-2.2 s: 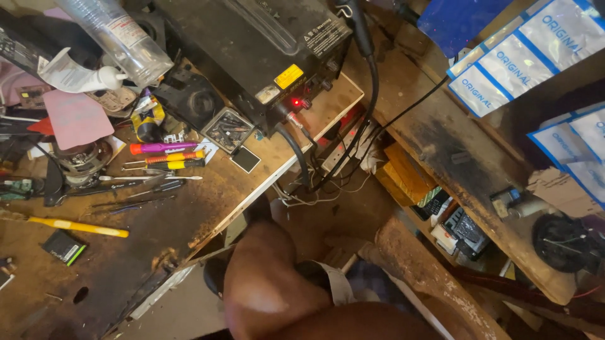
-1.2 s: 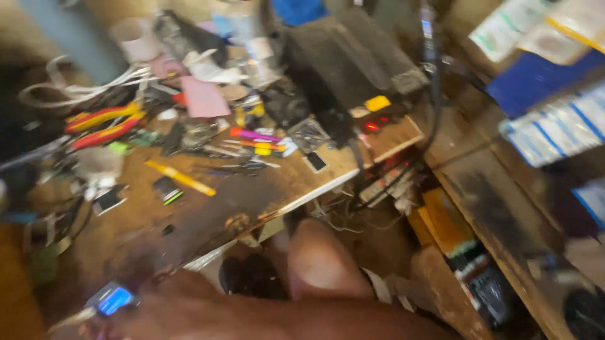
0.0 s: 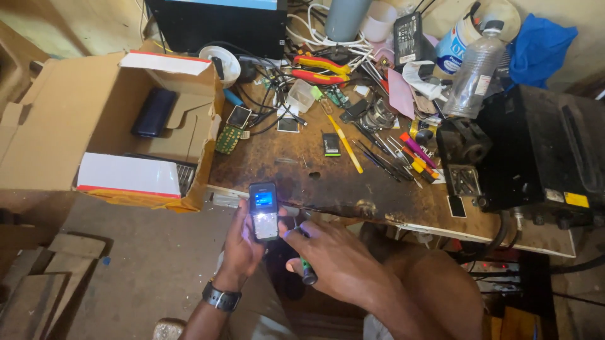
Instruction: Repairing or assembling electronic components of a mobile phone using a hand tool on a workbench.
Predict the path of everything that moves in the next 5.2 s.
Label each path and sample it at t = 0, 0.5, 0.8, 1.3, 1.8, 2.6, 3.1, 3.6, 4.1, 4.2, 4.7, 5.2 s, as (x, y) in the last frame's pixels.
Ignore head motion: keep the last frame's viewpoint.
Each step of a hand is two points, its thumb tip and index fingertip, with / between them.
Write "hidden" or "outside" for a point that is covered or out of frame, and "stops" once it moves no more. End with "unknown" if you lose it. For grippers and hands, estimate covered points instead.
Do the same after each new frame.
right hand: (289, 267)/(283, 236) (291, 267)/(285, 237) (291, 267)/(288, 242) (291, 269)/(287, 241) (291, 269)/(287, 245) (287, 267)/(287, 249) (286, 269)/(287, 251) (286, 270)/(287, 250) (284, 268)/(283, 245) (284, 268)/(282, 244) stops

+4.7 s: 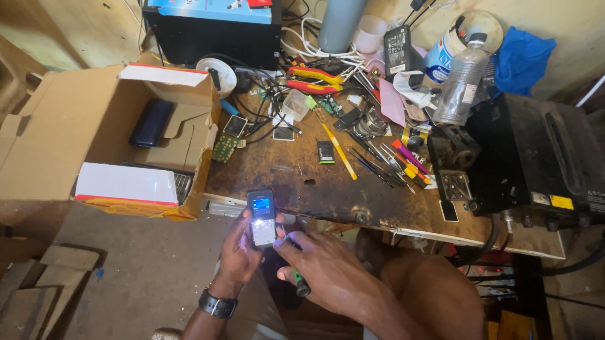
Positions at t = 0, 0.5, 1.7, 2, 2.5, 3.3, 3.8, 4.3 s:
left hand: (247, 212)/(270, 205) (246, 213)/(270, 205) (244, 212)/(268, 205) (245, 212)/(269, 205) (249, 215)/(267, 205) (262, 225)/(269, 205) (265, 221)/(269, 208) (262, 212)/(266, 205)
right hand: (282, 274)/(279, 249) (281, 274)/(277, 246) (274, 276)/(268, 248) (274, 275)/(270, 249) (275, 273)/(269, 245) (273, 270)/(267, 246) (273, 267)/(269, 245) (275, 265)/(270, 237)

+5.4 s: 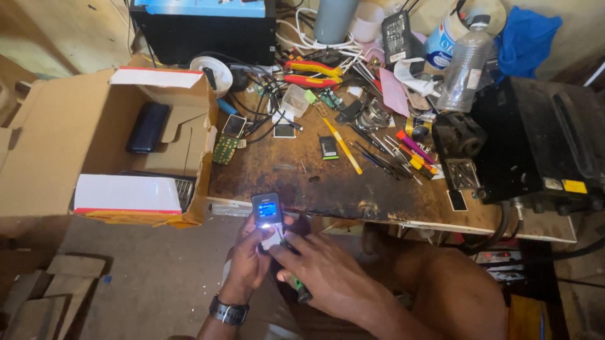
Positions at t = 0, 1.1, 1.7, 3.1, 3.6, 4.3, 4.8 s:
left hand: (274, 228)/(276, 205) (250, 218)/(275, 208) stops

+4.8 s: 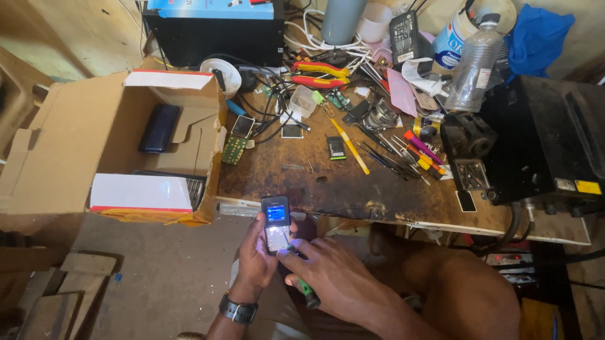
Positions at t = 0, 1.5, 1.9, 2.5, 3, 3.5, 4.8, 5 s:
left hand: (258, 214)/(287, 210) (260, 215)/(287, 212) (260, 216)/(287, 210) (261, 216)/(287, 213) (261, 216)/(287, 211) (261, 216)/(288, 212) (281, 234)/(288, 211) (282, 229)/(287, 211)

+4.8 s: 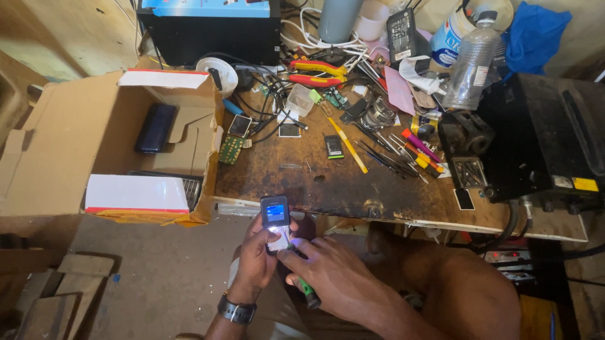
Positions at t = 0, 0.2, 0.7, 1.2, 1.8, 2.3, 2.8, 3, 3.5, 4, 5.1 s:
green and black screwdriver: (300, 279) (301, 279) (301, 277) (301, 276) (302, 277) (303, 279) (305, 281) (305, 281) (305, 284) (327, 245) (334, 238)
left hand: (279, 234)/(286, 210) (279, 229)/(285, 211) (281, 227)/(283, 205) (282, 225)/(284, 205) (282, 225)/(285, 205) (284, 228)/(288, 207) (288, 229)/(295, 212) (290, 229)/(296, 213) (289, 231)/(294, 212) (269, 224)/(275, 209) (266, 224)/(274, 208)
right hand: (290, 281)/(282, 257) (290, 281)/(282, 256) (291, 279)/(282, 254) (292, 278)/(284, 255) (292, 278)/(285, 255) (292, 280)/(283, 256) (297, 283)/(288, 261) (299, 283)/(290, 263) (300, 282)/(293, 263) (311, 241)/(306, 219) (321, 238)/(315, 214)

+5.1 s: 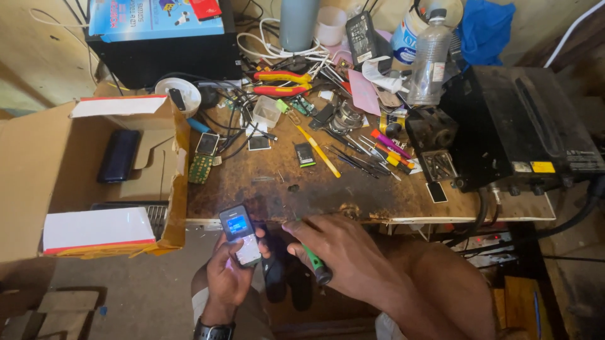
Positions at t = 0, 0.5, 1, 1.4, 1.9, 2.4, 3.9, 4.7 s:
black mobile phone with lit screen: (241, 236) (241, 235) (243, 237) (248, 236) (253, 238) (253, 240) (253, 245) (251, 246)
green and black screwdriver: (305, 250) (303, 250) (294, 263) (275, 301) (286, 290) (291, 300) (280, 253) (275, 241)
left hand: (241, 241)/(249, 224) (241, 240)/(249, 225) (229, 233)/(250, 224) (227, 232)/(259, 227) (256, 245)/(256, 219) (264, 247)/(258, 223) (226, 241)/(249, 235) (228, 234)/(266, 247)
right hand: (291, 252)/(284, 228) (289, 252)/(283, 228) (281, 264)/(272, 240) (260, 300)/(251, 283) (274, 296)/(265, 275) (277, 301)/(270, 275) (269, 247)/(260, 234) (282, 252)/(266, 227)

